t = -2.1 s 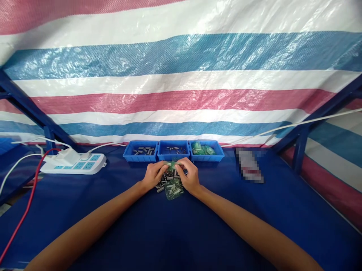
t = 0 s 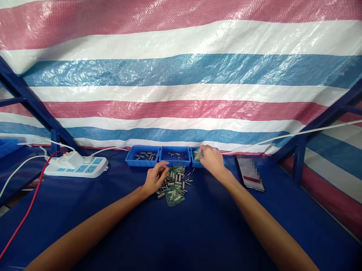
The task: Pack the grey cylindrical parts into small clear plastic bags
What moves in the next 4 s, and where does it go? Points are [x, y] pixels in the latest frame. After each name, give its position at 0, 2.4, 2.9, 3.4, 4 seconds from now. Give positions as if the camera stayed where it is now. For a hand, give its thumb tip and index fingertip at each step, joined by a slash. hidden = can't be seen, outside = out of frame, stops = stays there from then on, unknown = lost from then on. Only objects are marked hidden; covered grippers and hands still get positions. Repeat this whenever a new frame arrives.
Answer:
left hand: [168, 170]/[168, 163] [171, 172]/[172, 172] stops

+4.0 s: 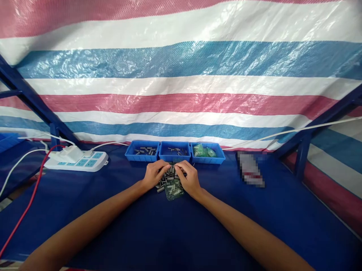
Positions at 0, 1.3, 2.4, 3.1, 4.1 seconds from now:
left hand: [169, 167]/[170, 168] [168, 168]/[170, 163] [165, 165]/[170, 163] stops
right hand: [177, 168]/[173, 168] [176, 169]/[171, 161] [175, 168]/[175, 176] [177, 168]/[173, 171] [174, 171]/[170, 169]

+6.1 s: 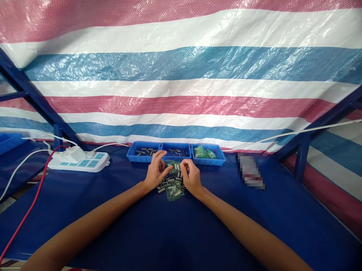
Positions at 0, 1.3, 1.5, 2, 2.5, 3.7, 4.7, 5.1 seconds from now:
left hand: [171, 166]/[167, 154] [171, 169]/[169, 170] [170, 168]/[168, 170] [172, 168]/[172, 167] stops
right hand: [182, 165]/[181, 166] [178, 166]/[178, 170] [178, 167]/[177, 171] [178, 167]/[178, 172] [176, 167]/[180, 174] [178, 168]/[177, 170] [178, 167]/[179, 172] [177, 167]/[180, 174]

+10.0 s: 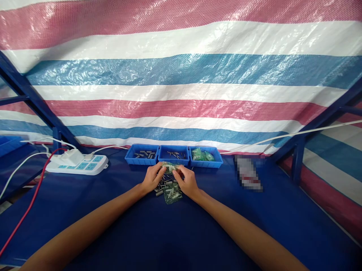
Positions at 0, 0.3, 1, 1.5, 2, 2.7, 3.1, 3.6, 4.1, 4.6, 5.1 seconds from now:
small greenish clear plastic bag: [169, 167] [169, 167] [170, 168] [170, 169] [170, 170] [177, 159] [205, 146] hidden hidden hidden hidden
small greenish clear plastic bag: hidden hidden hidden hidden hidden [177, 169] [177, 169] [177, 169] [177, 169] [171, 165] [172, 168]
left hand: [165, 168]/[167, 168] [165, 168]/[165, 172] [167, 168]/[166, 174] [167, 169]/[169, 168] [166, 169]/[167, 172] [165, 168]/[164, 159] [166, 169]/[166, 161] [166, 168]/[167, 163] [166, 168]/[168, 163] [168, 169]/[167, 158] [168, 170]/[167, 170]
right hand: [175, 171]/[176, 176] [174, 171]/[175, 175] [176, 171]/[176, 175] [175, 172]/[174, 174] [174, 172]/[173, 174] [182, 162]/[182, 167] [210, 147]/[211, 149] [187, 166]/[190, 169] [182, 167]/[184, 169] [179, 165]/[178, 167] [175, 170]/[176, 171]

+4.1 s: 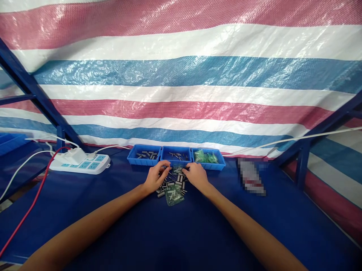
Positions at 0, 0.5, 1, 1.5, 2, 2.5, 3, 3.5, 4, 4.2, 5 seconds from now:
left hand: [169, 169]/[170, 164] [171, 170]/[169, 160] [171, 171]/[169, 171] [168, 169]/[168, 171] [168, 170]/[169, 168] [169, 170]/[168, 175] [172, 173]/[169, 174] [172, 173]/[171, 174] [173, 174]/[168, 180] [172, 174]/[167, 181] [171, 171]/[171, 172]
right hand: [184, 169]/[186, 171] [182, 167]/[181, 168] [178, 171]/[178, 173] [177, 173]/[179, 177] [180, 171]/[180, 176] [178, 172]/[179, 177] [178, 172]/[180, 176] [177, 173]/[178, 178] [177, 174]/[175, 172] [177, 173]/[176, 173] [178, 173]/[174, 175]

